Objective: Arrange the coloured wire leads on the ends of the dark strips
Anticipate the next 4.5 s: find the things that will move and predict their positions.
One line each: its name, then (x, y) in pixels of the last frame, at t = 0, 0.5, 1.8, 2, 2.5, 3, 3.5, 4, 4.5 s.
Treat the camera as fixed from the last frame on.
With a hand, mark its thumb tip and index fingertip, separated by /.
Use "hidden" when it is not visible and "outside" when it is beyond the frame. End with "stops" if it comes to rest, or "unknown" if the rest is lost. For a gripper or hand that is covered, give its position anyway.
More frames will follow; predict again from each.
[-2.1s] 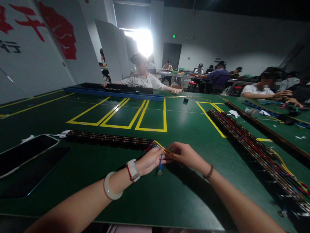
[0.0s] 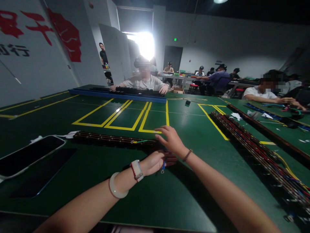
left hand: (171, 155)/(175, 153) (169, 152)/(168, 161) (168, 165)/(162, 172) (168, 164)/(161, 170) (165, 156)/(162, 162) (165, 150)/(163, 160) (167, 149)/(171, 155) (169, 146)/(171, 150) (168, 146)/(174, 151)
right hand: (156, 137)/(155, 131) (176, 147)/(175, 147) (151, 145)/(151, 144) (163, 141)/(163, 141) (167, 152)/(170, 147) (166, 154)/(169, 155) (171, 151)/(169, 152) (171, 157)/(167, 153) (176, 154)/(183, 158)

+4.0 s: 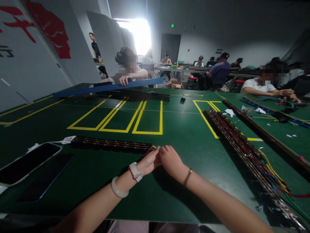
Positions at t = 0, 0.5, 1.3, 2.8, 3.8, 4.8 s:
left hand: (160, 147)/(162, 151) (159, 148)/(164, 152) (160, 149)/(166, 152) (161, 151)/(163, 155) (151, 147)/(156, 157) (156, 149)/(157, 158)
right hand: (162, 158)/(159, 154) (166, 155)/(172, 159) (169, 143)/(175, 144) (163, 142)/(162, 140) (167, 148)/(166, 148) unknown

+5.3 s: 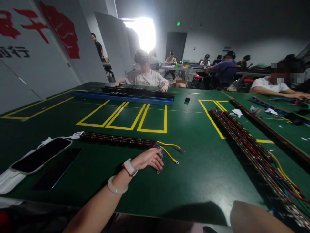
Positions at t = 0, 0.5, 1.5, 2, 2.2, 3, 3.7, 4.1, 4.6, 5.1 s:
left hand: (162, 149)/(162, 156) (162, 150)/(162, 157) (163, 151)/(162, 155) (163, 147)/(168, 151) (162, 147)/(167, 149) (164, 148)/(168, 154) (162, 147)/(164, 154) (163, 149)/(168, 151) (165, 152)/(169, 152) (166, 151)/(168, 154)

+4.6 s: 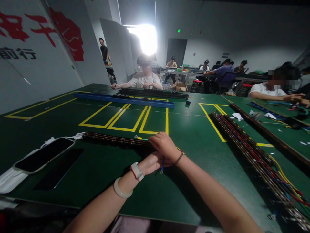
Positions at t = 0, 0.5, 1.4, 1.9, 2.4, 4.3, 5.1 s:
dark strip with yellow, green and blue leads: (123, 140) (122, 140) (123, 140) (122, 137) (144, 118) (148, 115) (148, 115)
dark strip with red and blue leads: (244, 152) (244, 152) (244, 152) (244, 152) (244, 152) (266, 167) (261, 165)
left hand: (167, 154)/(171, 154) (168, 153)/(169, 155) (167, 158)/(164, 164) (166, 157)/(162, 164) (166, 156)/(163, 162) (253, 176)/(260, 168) (237, 163)/(262, 159)
right hand: (150, 143)/(149, 141) (159, 142)/(157, 138) (160, 150)/(156, 143) (154, 138)/(155, 132) (166, 120)/(167, 115) outside (301, 232)/outside

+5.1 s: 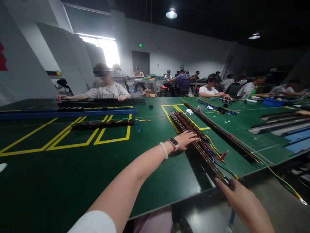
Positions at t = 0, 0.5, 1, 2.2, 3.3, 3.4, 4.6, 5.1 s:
dark strip with red and blue leads: (195, 143) (195, 153) (142, 145) (67, 153) (54, 149) (54, 149) (55, 153) (55, 155)
left hand: (187, 148)/(199, 139) (189, 144)/(197, 144) (136, 135)/(147, 131) (97, 156)/(102, 145) unknown

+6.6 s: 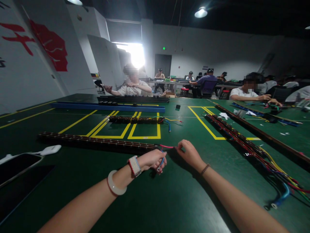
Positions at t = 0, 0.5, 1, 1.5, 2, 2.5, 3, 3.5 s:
left hand: (167, 152)/(166, 164) (165, 147)/(173, 154) (168, 149)/(175, 150) (169, 151)/(169, 156) (169, 153)/(172, 157) (167, 150)/(174, 158) (168, 151)/(174, 159) (168, 153)/(172, 156)
right hand: (177, 148)/(180, 150) (172, 152)/(172, 142) (169, 157)/(172, 153) (169, 160)/(168, 161) (171, 160)/(176, 161) (173, 151)/(178, 154) (174, 148)/(177, 149) (181, 149)/(180, 149)

